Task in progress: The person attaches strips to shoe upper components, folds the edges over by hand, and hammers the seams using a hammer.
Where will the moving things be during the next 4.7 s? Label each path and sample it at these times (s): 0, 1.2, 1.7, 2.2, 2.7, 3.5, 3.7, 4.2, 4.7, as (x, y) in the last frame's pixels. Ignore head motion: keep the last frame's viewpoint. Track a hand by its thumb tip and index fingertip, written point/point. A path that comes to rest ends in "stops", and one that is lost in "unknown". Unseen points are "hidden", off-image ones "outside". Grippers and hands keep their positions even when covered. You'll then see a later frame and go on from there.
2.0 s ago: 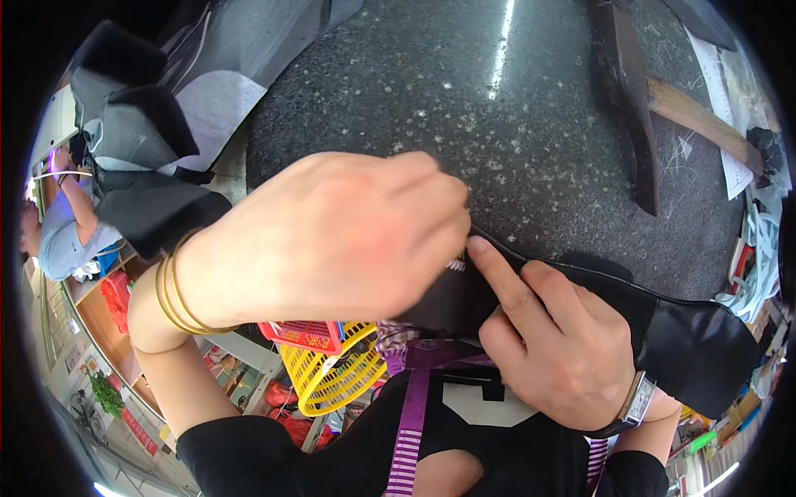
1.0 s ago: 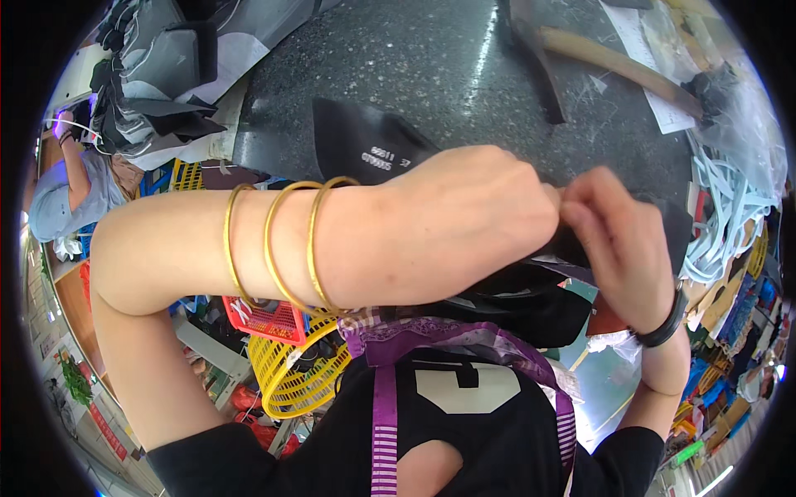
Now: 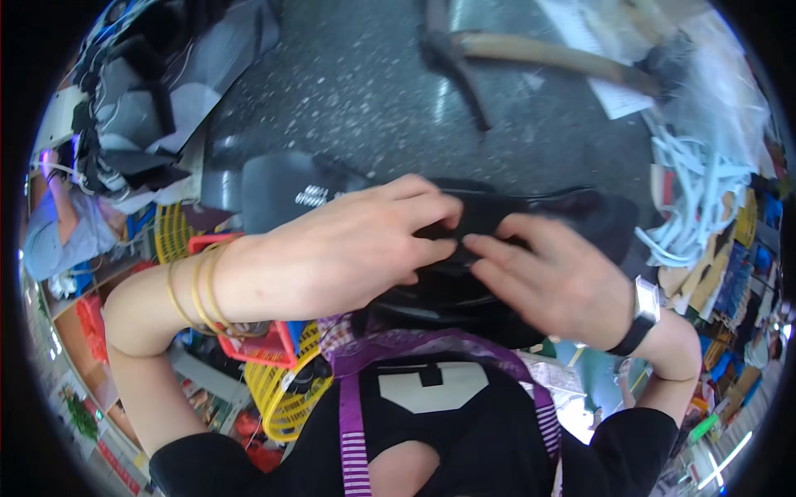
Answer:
wooden-handled hammer: (504, 47) (504, 47) (512, 68) (676, 257) (628, 248) (614, 203) (625, 171) (598, 209) (514, 229)
black and grey shoe upper: (460, 224) (445, 307) stops
black and grey shoe upper: hidden outside (218, 253) (418, 202) (390, 228) (402, 234) (410, 238) (416, 239) (374, 242)
left hand: (402, 280)/(457, 238) outside (284, 217)/(295, 154) (447, 199)/(469, 163) (475, 178)/(484, 166) (428, 213)/(459, 179) (428, 225)/(469, 214) (400, 240)/(429, 217) (346, 241)/(353, 225)
right hand: (513, 298)/(492, 266) outside (471, 93)/(464, 71) (590, 270)/(594, 215) (589, 260)/(590, 230) (586, 215)/(579, 180) (591, 183)/(587, 150) (561, 221)/(561, 191) (481, 245)/(483, 217)

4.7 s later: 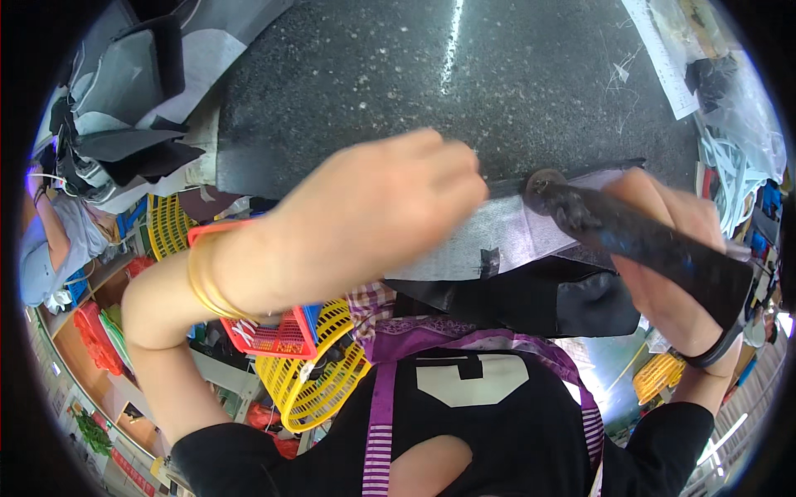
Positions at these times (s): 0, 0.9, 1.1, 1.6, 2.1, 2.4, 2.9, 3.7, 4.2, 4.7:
wooden-handled hammer: (647, 239) (696, 213) (679, 236) (621, 245) (639, 212) (638, 112) (584, 19) (601, 22) stops
black and grey shoe upper: (485, 234) (596, 209) (588, 212) (568, 208) (560, 207) (572, 204) (595, 187) (504, 127) (524, 137) (622, 184)
left hand: (445, 230)/(460, 212) (524, 191)/(542, 175) (496, 188)/(509, 171) (439, 169)/(469, 135) (429, 217)/(460, 171) (427, 205)/(433, 179) (570, 235)/(602, 214) (489, 234)/(506, 207) (493, 237)/(527, 218) (731, 194)/(752, 149)
right hand: (604, 247)/(609, 219) (664, 213)/(663, 186) (652, 231)/(651, 199) (593, 242)/(596, 210) (600, 193)/(601, 173) (566, 145)/(552, 124) (611, 96)/(607, 45) (708, 199)/(700, 172) (692, 215)/(697, 217) unknown

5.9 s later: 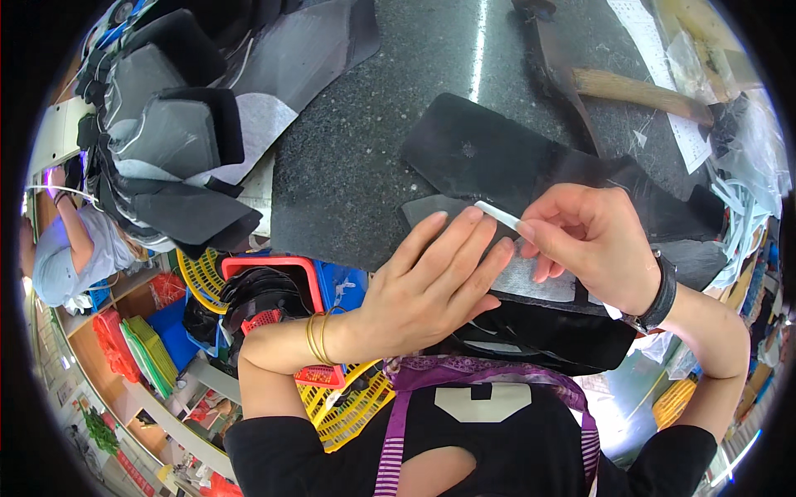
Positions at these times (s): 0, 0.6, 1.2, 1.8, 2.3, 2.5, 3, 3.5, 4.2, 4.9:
black and grey shoe upper: (560, 224) (563, 231) (544, 225) (507, 228) (505, 236) (494, 238) (493, 200) (513, 199) (510, 245) (532, 263)
pale blue strip: (547, 246) (586, 252) (563, 240) (537, 241) (539, 247) (528, 248) (529, 209) (536, 209) (524, 232) (474, 227)
left hand: (489, 301)/(503, 249) (490, 308)/(503, 252) (527, 298)/(543, 262) (554, 319)/(573, 293) (574, 324)/(599, 290) (578, 322)/(613, 283) (567, 324)/(597, 292) (584, 325)/(609, 294) (506, 317)/(540, 275) (470, 321)/(499, 288)
right hand: (524, 228)/(525, 236) (594, 277)/(613, 267) (600, 294)/(625, 293) (630, 294)/(655, 297) (643, 266)/(651, 268) (647, 273)/(656, 257) (648, 268)/(666, 249) (658, 267)/(665, 235) (616, 328)/(625, 304) (570, 309)/(562, 277)

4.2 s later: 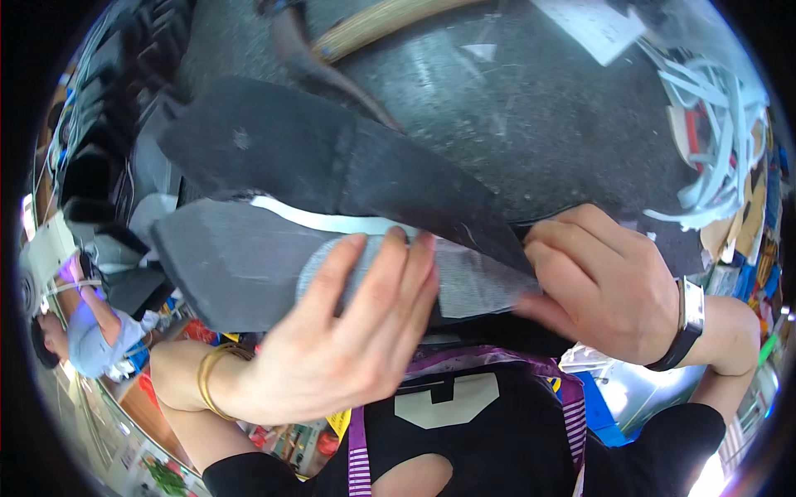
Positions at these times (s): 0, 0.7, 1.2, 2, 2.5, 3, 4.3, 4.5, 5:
black and grey shoe upper: (417, 230) (435, 248) (451, 267) (450, 266) (402, 231) (429, 225) (440, 322) stops
pale blue strip: (373, 226) (332, 234) hidden hidden hidden hidden hidden hidden hidden
left hand: (385, 318)/(409, 267) (356, 325)/(367, 290) (293, 261)/(272, 222) (319, 312)/(330, 281) (411, 273)/(390, 232) (378, 298)/(414, 246) outside outside outside
right hand: (553, 309)/(553, 278) (469, 297)/(435, 264) (429, 302)/(422, 289) (422, 311)/(407, 300) (465, 260)/(464, 242) (492, 304)/(459, 282) outside unknown

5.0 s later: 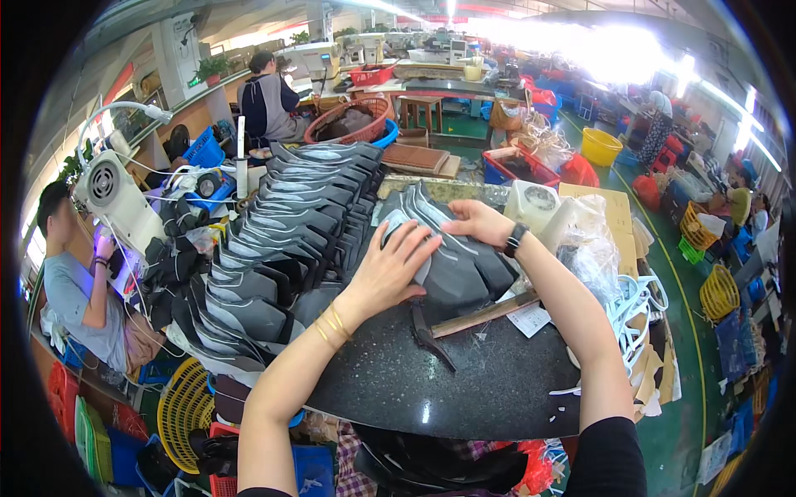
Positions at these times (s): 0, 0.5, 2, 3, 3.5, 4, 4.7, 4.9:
wooden-handled hammer: (460, 323) (460, 323) (459, 291) (549, 419) (545, 400) (543, 402) (532, 407) (508, 432)
small stack of grey shoe uppers: (438, 255) (363, 168) (375, 244) stops
black and grey shoe upper: hidden (430, 250) (414, 423) (423, 443) (418, 442) (422, 442) stops
left hand: (423, 277)/(440, 245) (322, 166)/(317, 154) (441, 421)/(443, 400) (480, 410)/(483, 401) (468, 416)/(478, 404) (455, 433)/(467, 419) (432, 438)/(450, 425) (424, 445)/(444, 432)
right hand: (440, 232)/(439, 221) (432, 244)/(435, 227) (449, 320)/(453, 305) (537, 431)/(528, 409) (534, 414)/(527, 404) (538, 405)/(531, 393) (516, 420)/(515, 405) (505, 436)/(503, 423)

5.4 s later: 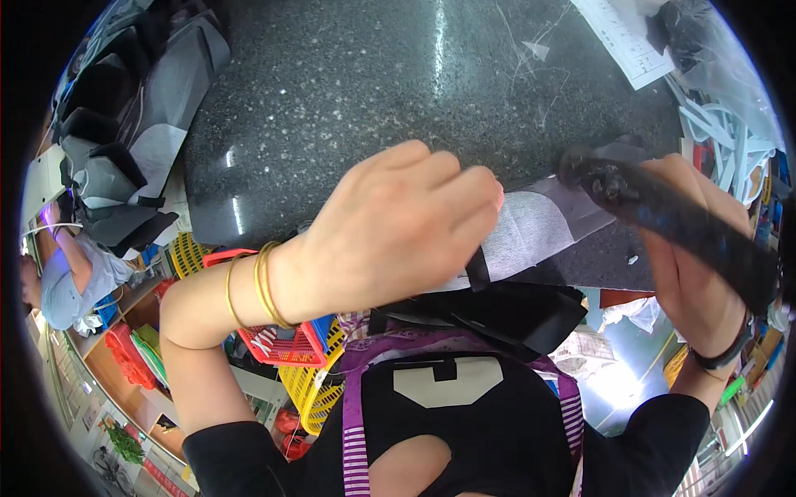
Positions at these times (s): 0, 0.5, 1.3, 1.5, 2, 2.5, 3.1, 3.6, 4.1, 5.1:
wooden-handled hammer: (672, 217) (652, 246) (602, 282) (577, 303) (541, 262) (540, 196) (536, 88) (545, 9) (545, 9) hidden
black and grey shoe upper: (485, 242) (511, 245) (495, 242) (512, 248) (505, 253) (513, 249) (470, 208) (484, 144) (520, 73) (530, 89)
left hand: (462, 221)/(487, 201) (426, 237)/(452, 214) (412, 234)/(429, 215) (391, 225)/(408, 211) (349, 226)/(361, 197) (345, 254)/(368, 217) (319, 198)/(312, 182) (460, 208)/(487, 172) (497, 208)/(512, 175) (749, 103)/(736, 90)
right hand: (636, 230)/(631, 189) (593, 252)/(583, 199) (567, 248)/(558, 220) (521, 284)/(533, 243) (489, 274)/(486, 239) (478, 229)/(468, 207) (464, 108)/(445, 88) (569, 189)/(535, 159) (725, 114)/(735, 103) unknown

